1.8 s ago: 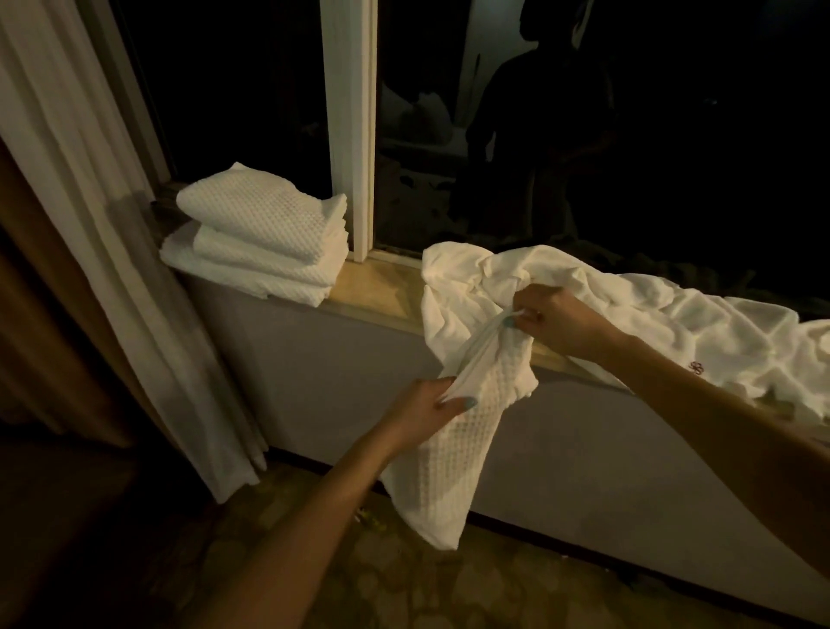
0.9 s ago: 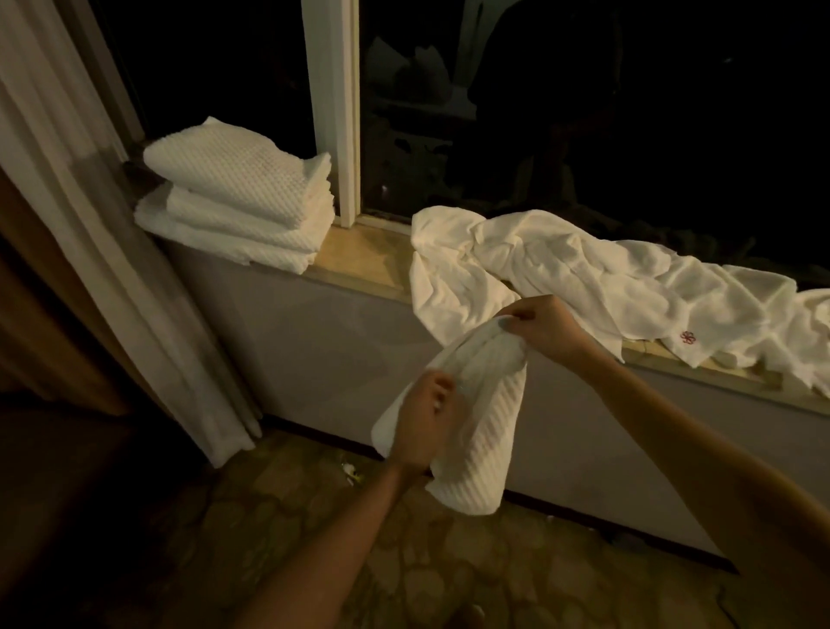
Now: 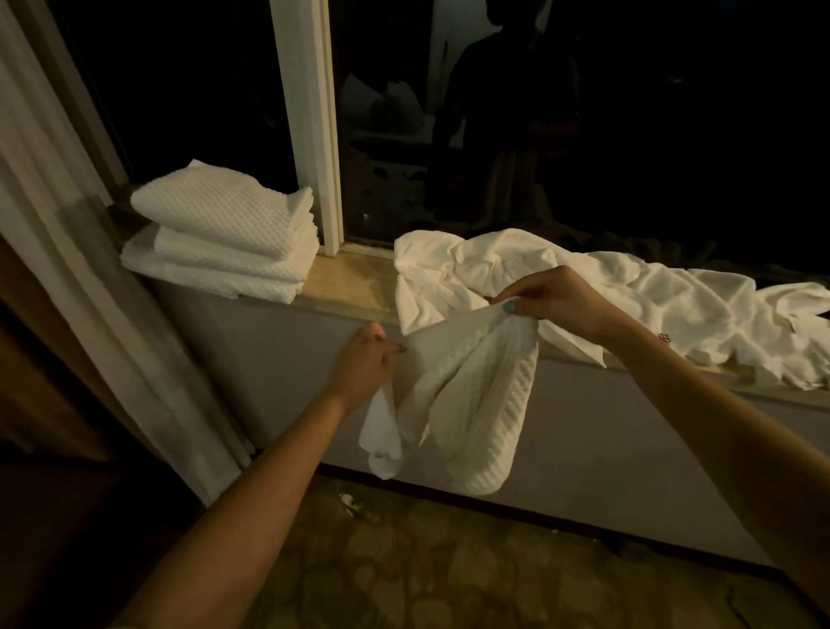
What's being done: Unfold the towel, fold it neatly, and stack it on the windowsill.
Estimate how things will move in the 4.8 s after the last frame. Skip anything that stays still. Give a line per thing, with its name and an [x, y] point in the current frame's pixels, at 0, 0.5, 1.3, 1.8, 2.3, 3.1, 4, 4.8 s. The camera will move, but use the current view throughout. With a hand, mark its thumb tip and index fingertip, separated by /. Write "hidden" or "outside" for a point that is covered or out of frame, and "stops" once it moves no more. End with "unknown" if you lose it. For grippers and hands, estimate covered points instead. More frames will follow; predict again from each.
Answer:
white waffle-textured towel: [460, 389] [466, 399] [480, 405] [505, 421] [487, 387] [461, 378] [473, 385] [454, 401]
left hand: [385, 354]/[404, 347] [450, 345]/[441, 347] [445, 429]/[444, 394] [470, 466]/[471, 438] [407, 412]/[399, 411] [349, 424]/[347, 399] [336, 430]/[331, 429] [300, 361]/[284, 366]
right hand: [509, 303]/[496, 302] [517, 299]/[504, 298] [506, 312]/[490, 317] [546, 312]/[531, 314] [542, 297]/[527, 298] [542, 295]/[529, 288] [560, 302]/[556, 293] [550, 354]/[545, 348]

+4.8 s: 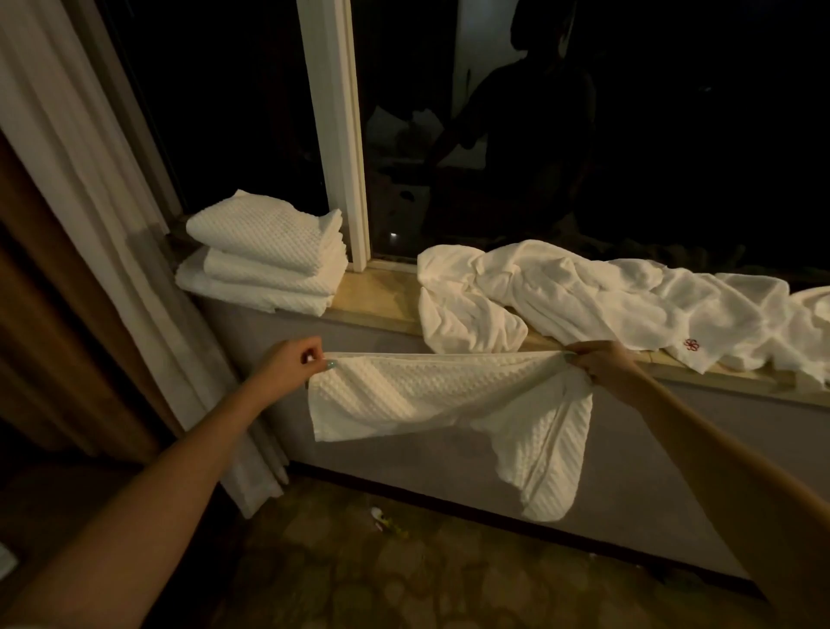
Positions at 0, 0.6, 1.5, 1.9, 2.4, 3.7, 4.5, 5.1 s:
white waffle-textured towel: [473, 402] [492, 392] [507, 377] [457, 432] [402, 442] [396, 450] [389, 441] [387, 450]
left hand: [329, 364]/[314, 367] [396, 407]/[403, 408] [487, 447]/[472, 427] [465, 377]/[445, 385] [427, 367]/[419, 364] [399, 366]/[402, 378] [409, 370]/[394, 375] [401, 367]/[395, 383]
right hand: [568, 357]/[564, 352] [552, 313]/[545, 305] [551, 286]/[545, 277] [527, 344]/[521, 334] [412, 385]/[423, 357] [424, 375]/[439, 385] [425, 363]/[437, 378] [411, 368]/[417, 373]

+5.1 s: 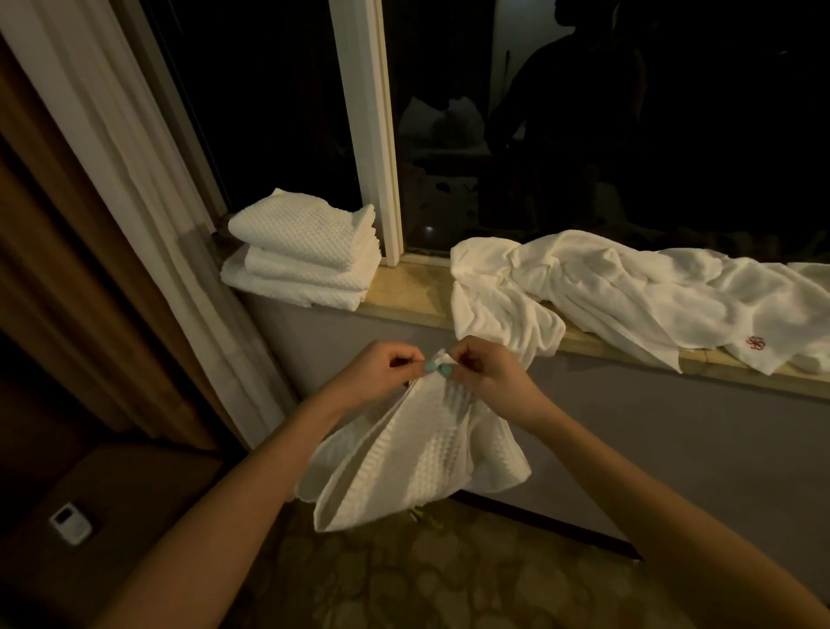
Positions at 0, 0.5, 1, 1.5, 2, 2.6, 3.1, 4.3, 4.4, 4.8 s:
white waffle-textured towel: [415, 447] [411, 459] [395, 469] [393, 464] [383, 454] [389, 449] [412, 412] [389, 356] [383, 349] [383, 315]
left hand: [430, 364]/[424, 380] [409, 361]/[417, 355] [409, 353]/[403, 351] [412, 382]/[406, 359] [403, 377]/[399, 356] [401, 372]/[398, 359] [410, 323]/[406, 318] [293, 262]/[292, 264] [291, 266]/[289, 265] [272, 246]/[274, 247]
right hand: [440, 366]/[447, 371] [431, 374]/[437, 367] [416, 368]/[420, 368] [406, 362]/[415, 363] [410, 372]/[412, 358] [401, 379]/[402, 378] [406, 331]/[410, 329] [493, 337]/[490, 308] [484, 330]/[473, 301] [491, 265]/[502, 266]

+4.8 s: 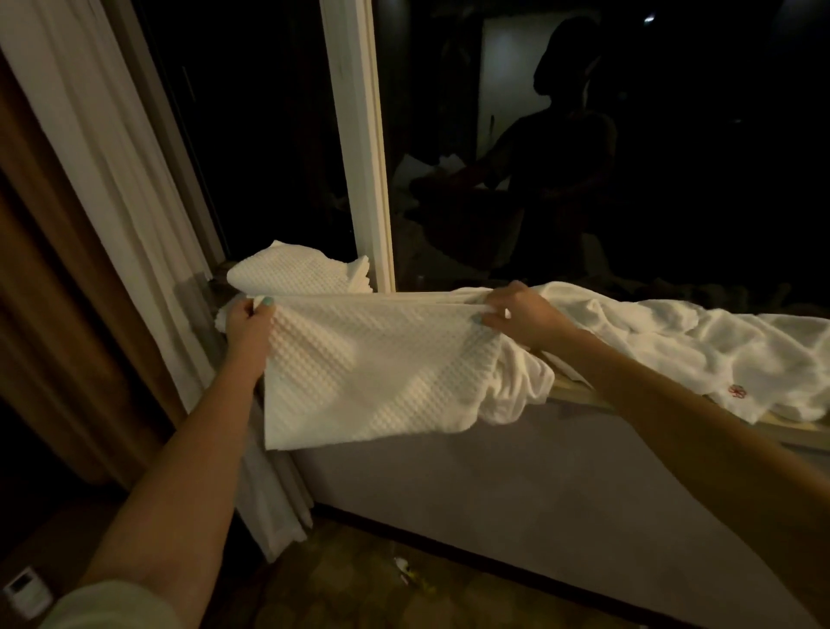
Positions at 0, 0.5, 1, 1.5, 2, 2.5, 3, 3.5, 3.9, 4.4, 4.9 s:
white waffle-textured towel: [376, 366] [366, 368] [364, 297] [362, 311] [369, 368] [454, 396] [436, 378] [419, 380] [427, 360] [391, 393] [381, 384]
left hand: [270, 298]/[271, 299] [244, 303]/[243, 301] [253, 253]/[253, 254] [233, 251]/[235, 259] [247, 301]/[238, 288] [441, 330]/[440, 316] [425, 287]/[428, 282] [385, 282]/[377, 278] [370, 301]/[367, 288] [356, 301]/[354, 293] [333, 314]/[329, 301]
right hand: [480, 317]/[490, 318] [452, 292]/[463, 293] [426, 325]/[435, 321] [457, 255]/[479, 257] [459, 260]/[468, 252] [406, 295]/[422, 268] [543, 329]/[509, 370] [500, 283]/[486, 289] [502, 269]/[516, 255] [484, 304]/[455, 314] [455, 296]/[451, 297]

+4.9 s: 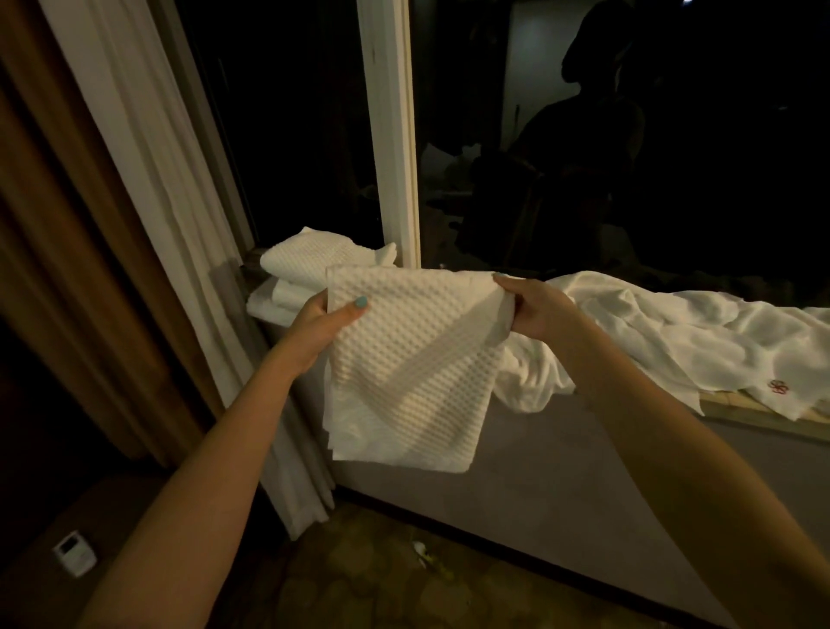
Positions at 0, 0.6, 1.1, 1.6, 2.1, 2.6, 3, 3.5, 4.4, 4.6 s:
white waffle-textured towel: [412, 366] [393, 366] [372, 326] [339, 294] [359, 317] [360, 303] [363, 304] [355, 296] [348, 255] [350, 250]
left hand: [368, 295]/[364, 282] [332, 267]/[338, 259] [269, 235]/[273, 227] [266, 178]/[268, 183] [290, 226]/[285, 225] [265, 265]/[252, 269] [267, 273]/[266, 291] [249, 280]/[248, 274] [222, 260]/[224, 234] [226, 250]/[223, 219]
right hand: [487, 280]/[483, 282] [469, 271]/[447, 278] [393, 255]/[398, 215] [347, 208]/[359, 182] [356, 238]/[373, 239] [355, 304]/[359, 324] [351, 305]/[355, 318] [322, 278]/[341, 297] [320, 271]/[332, 244] [315, 255]/[332, 231]

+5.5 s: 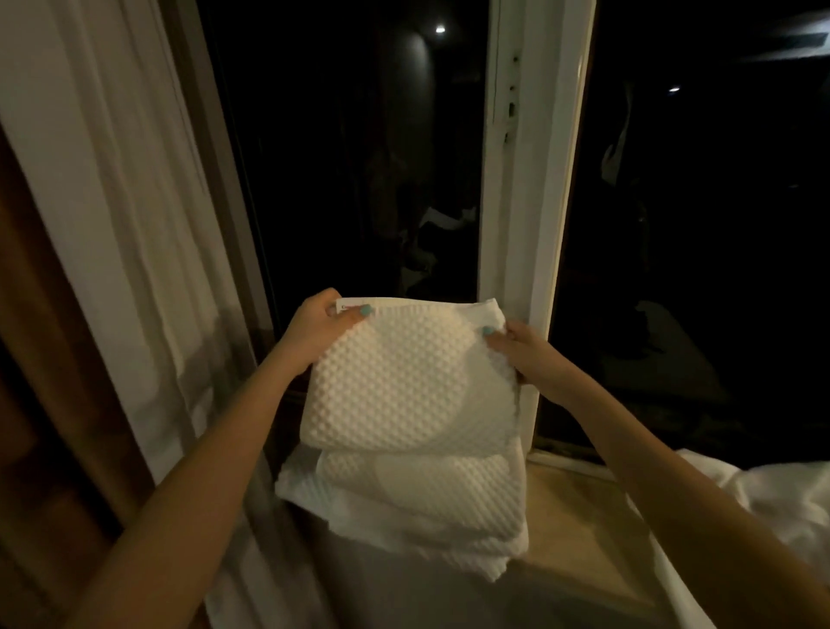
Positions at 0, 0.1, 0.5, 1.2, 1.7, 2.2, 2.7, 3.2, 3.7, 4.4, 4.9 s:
white waffle-textured towel: [412, 376] [411, 379] [420, 405] [429, 394] [444, 399] [410, 404] stops
smooth white towel: [798, 506] [798, 506] [798, 506] [798, 506] [798, 506] [798, 506] outside outside outside outside outside
left hand: [369, 306]/[352, 318] [375, 305]/[370, 310] [372, 341]/[361, 343] [367, 366]/[352, 362] [413, 372]/[391, 339] [774, 535]/[767, 500] outside outside outside outside outside
right hand: [482, 331]/[475, 339] [477, 327]/[476, 335] [470, 364]/[473, 370] [478, 380]/[494, 389] [533, 412]/[560, 409] outside outside outside outside outside outside/[815, 566]

